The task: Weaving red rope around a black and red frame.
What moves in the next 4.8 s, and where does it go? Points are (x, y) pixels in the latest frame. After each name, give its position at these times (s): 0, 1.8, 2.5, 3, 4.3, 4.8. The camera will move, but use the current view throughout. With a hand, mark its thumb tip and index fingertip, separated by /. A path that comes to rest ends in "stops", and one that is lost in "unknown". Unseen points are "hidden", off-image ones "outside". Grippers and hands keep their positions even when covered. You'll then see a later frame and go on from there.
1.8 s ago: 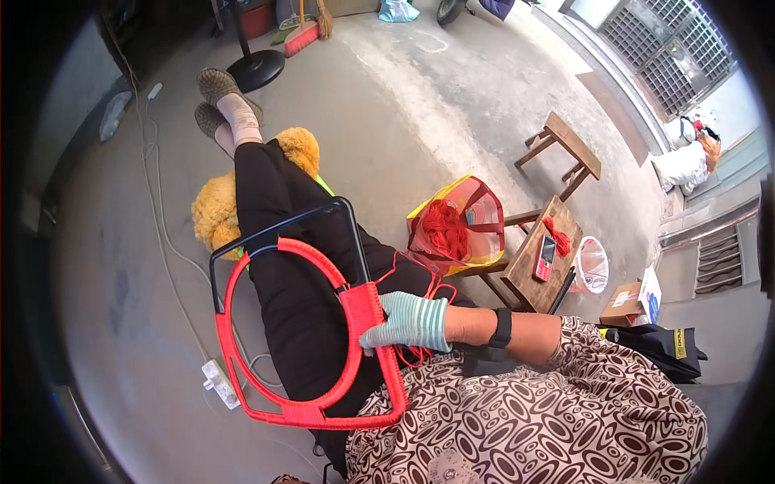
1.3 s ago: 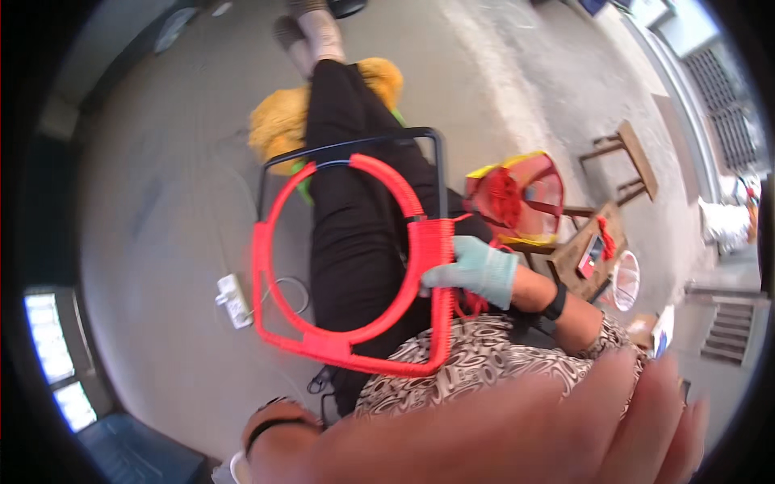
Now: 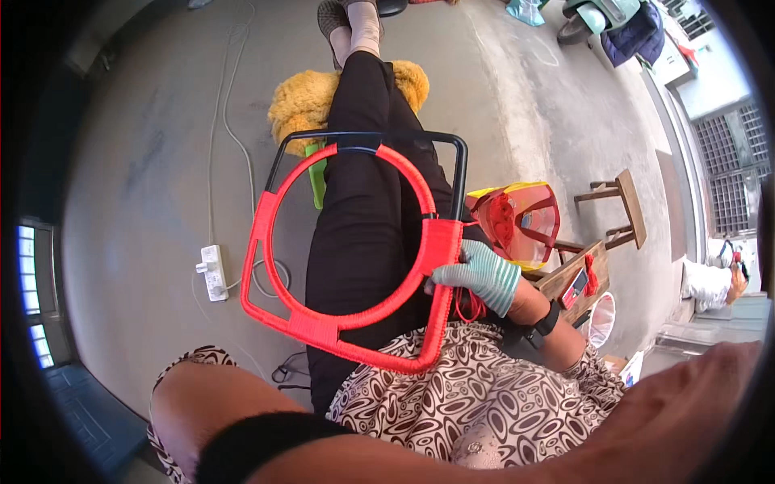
black metal frame wrapped in red rope: (357, 244) (368, 236) (383, 232) (367, 234) (367, 231) (371, 227)
bundle of red rope: (467, 305) (467, 305) (467, 305) (423, 227) (497, 233) (519, 222)
left hand: (413, 389)/(416, 344) outside/(431, 454) (427, 244)/(437, 244) (403, 231)/(408, 223) (413, 223)/(419, 214) (420, 217)/(432, 220)
right hand: (435, 276)/(428, 272) (429, 295)/(431, 282) (446, 263)/(446, 223) (456, 222)/(465, 184) (482, 216)/(466, 222) (524, 193)/(514, 215)

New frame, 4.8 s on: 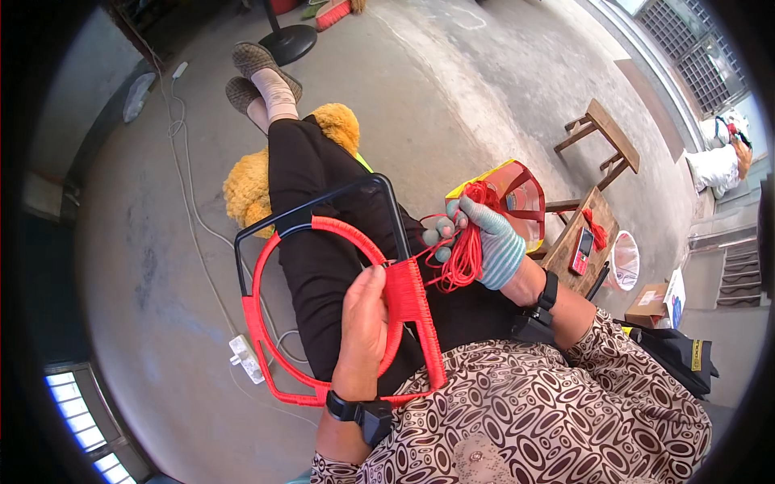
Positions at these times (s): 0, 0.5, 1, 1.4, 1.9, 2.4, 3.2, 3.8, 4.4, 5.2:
bundle of red rope: (467, 240) (474, 213) (377, 233) (394, 244) (551, 186) (439, 252) (470, 261) (380, 278) (502, 208) (433, 257)
left hand: (377, 268)/(391, 264) (376, 269)/(384, 253) (370, 272)/(373, 261) (377, 269)/(384, 259) (381, 271)/(384, 259) (389, 274)/(389, 268) (383, 275)/(393, 268) (366, 284)/(362, 272) (383, 276)/(379, 273) (385, 273)/(378, 267)
right hand: (469, 201)/(466, 227) (462, 205)/(465, 205) (419, 231)/(419, 237) (439, 245)/(432, 237) (559, 156)/(538, 157) (424, 264)/(430, 272) (482, 263)/(470, 236) (387, 275)/(374, 252) (495, 214)/(489, 208) (411, 268)/(413, 269)

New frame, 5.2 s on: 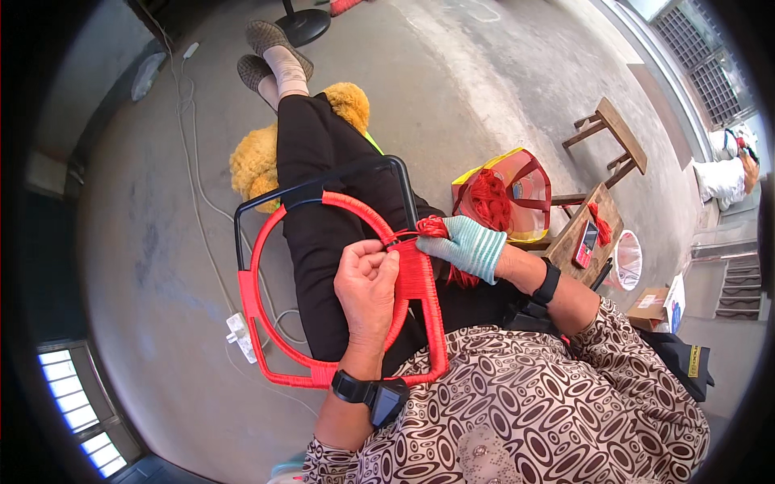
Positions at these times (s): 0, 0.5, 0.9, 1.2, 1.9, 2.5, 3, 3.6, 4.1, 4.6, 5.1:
bundle of red rope: (441, 237) (471, 226) (472, 224) (472, 226) (446, 227) (447, 224) (486, 192) (387, 213) (461, 199) (520, 185) (510, 221)
left hand: (391, 251)/(384, 245) (393, 254)/(389, 248) (392, 256)/(389, 251) (407, 259)/(411, 246) (403, 262)/(392, 253) (389, 247)/(389, 244) (371, 242)/(381, 229) (395, 258)/(402, 251) (388, 252)/(386, 238) (393, 250)/(394, 238) (400, 250)/(403, 245)
right hand: (418, 247)/(420, 249) (456, 194)/(447, 220) (457, 194)/(456, 222) (470, 179)/(469, 206) (421, 226)/(427, 232) (421, 221)/(429, 232) (478, 180)/(480, 171) (426, 233)/(422, 239) (495, 200)/(484, 199) (533, 166)/(504, 160) (492, 198)/(495, 215)

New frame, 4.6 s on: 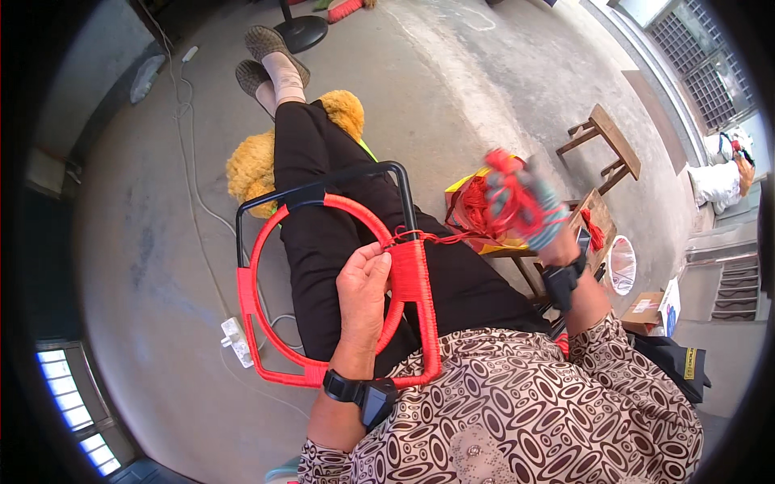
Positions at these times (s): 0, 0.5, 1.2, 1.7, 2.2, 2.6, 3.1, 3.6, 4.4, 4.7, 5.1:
black metal frame wrapped in red rope: (333, 276) (334, 274) (301, 283) (236, 328) (339, 279) (338, 279) (311, 277) (324, 282) stops
bundle of red rope: (511, 191) (501, 227) (510, 238) (484, 285) (428, 181) (411, 185) (452, 264) (378, 221) (465, 221) (511, 214) (486, 204)
left hand: (386, 255)/(387, 244) (392, 255)/(396, 250) (302, 275)/(319, 261) (221, 379)/(245, 362) (389, 276)/(402, 280) (388, 272)/(406, 272) (353, 244)/(367, 236) (375, 244)/(394, 244) (382, 242)/(398, 244) (380, 242)/(393, 245) (384, 251)/(386, 248)
right hand: (524, 172)/(496, 167) (483, 204)/(486, 220) (502, 218)/(487, 233) (493, 326)/(452, 323) (405, 180)/(397, 181) (393, 194)/(391, 184) (456, 264)/(446, 244) (374, 195)/(367, 205) (485, 207)/(473, 204) (526, 180)/(515, 190) (471, 188)/(463, 190)

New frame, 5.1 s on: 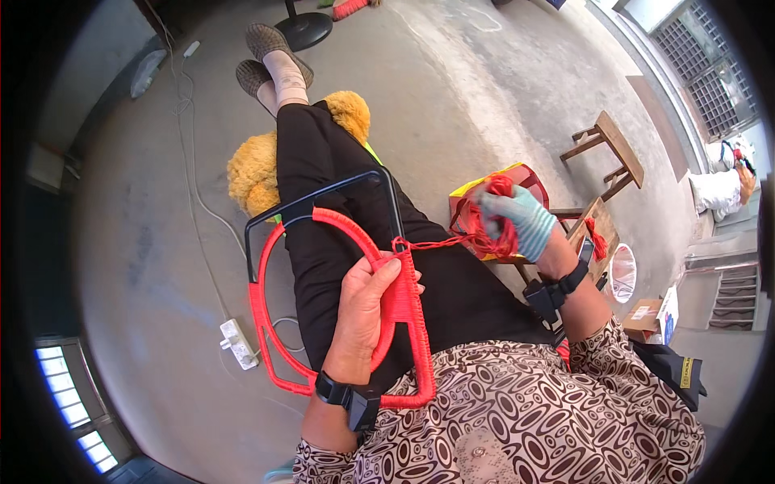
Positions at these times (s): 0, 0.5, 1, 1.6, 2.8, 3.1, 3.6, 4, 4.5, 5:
black metal frame wrapped in red rope: (337, 288) (301, 300) (305, 306) (320, 304) (328, 306) (323, 305) (318, 305) (319, 305) (317, 304) (314, 300)
bundle of red rope: (496, 215) (481, 250) (425, 285) (446, 251) (339, 220) (352, 259) (375, 234) (363, 241) (602, 186) (564, 174)
left hand: (395, 262)/(396, 258) (374, 281)/(371, 271) (370, 282)/(362, 260) (385, 278)/(381, 274) (365, 268)/(354, 253) (360, 266)/(343, 245) (369, 269)/(371, 246) (373, 271)/(377, 260) (371, 271)/(369, 271) (349, 276)/(331, 266)
right hand: (482, 199)/(473, 200) (466, 250)/(465, 259) (408, 296)/(405, 300) (445, 210)/(441, 243) (367, 218)/(350, 186) (362, 248)/(354, 235) (376, 237)/(368, 205) (405, 241)/(405, 241) (648, 172)/(610, 142) (555, 177)/(557, 172)

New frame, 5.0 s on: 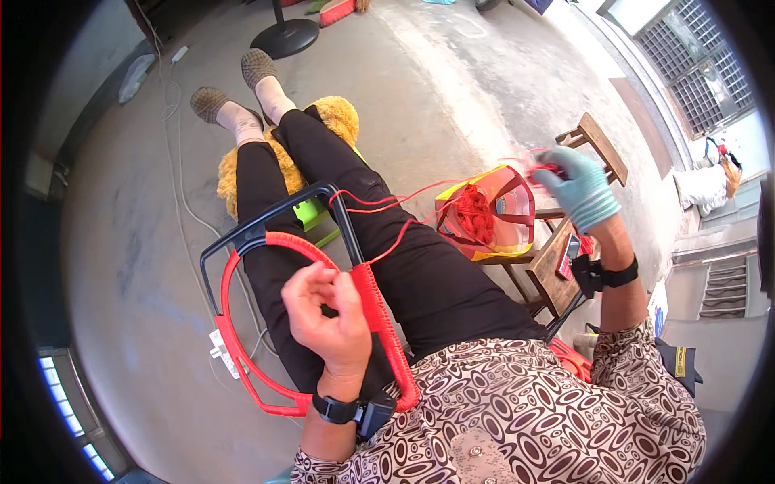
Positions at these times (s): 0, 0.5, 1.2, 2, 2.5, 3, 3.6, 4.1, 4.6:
bundle of red rope: (549, 172) (383, 261) (549, 155) (487, 202) (454, 250) (439, 208) (440, 298) (437, 239) (475, 327)
left hand: (338, 277)/(320, 266) (388, 278)/(382, 264) (434, 295)/(435, 293) (390, 274)/(396, 282) (370, 268)/(379, 274) (429, 288)/(427, 287) stops
right hand: (540, 175)/(542, 170) (402, 284)/(388, 222) (571, 150)/(538, 161) (486, 222)/(475, 197) (467, 267)/(463, 244) (467, 231)/(460, 218) (460, 295)/(450, 285) (460, 263)/(456, 250) (486, 307)/(477, 302)

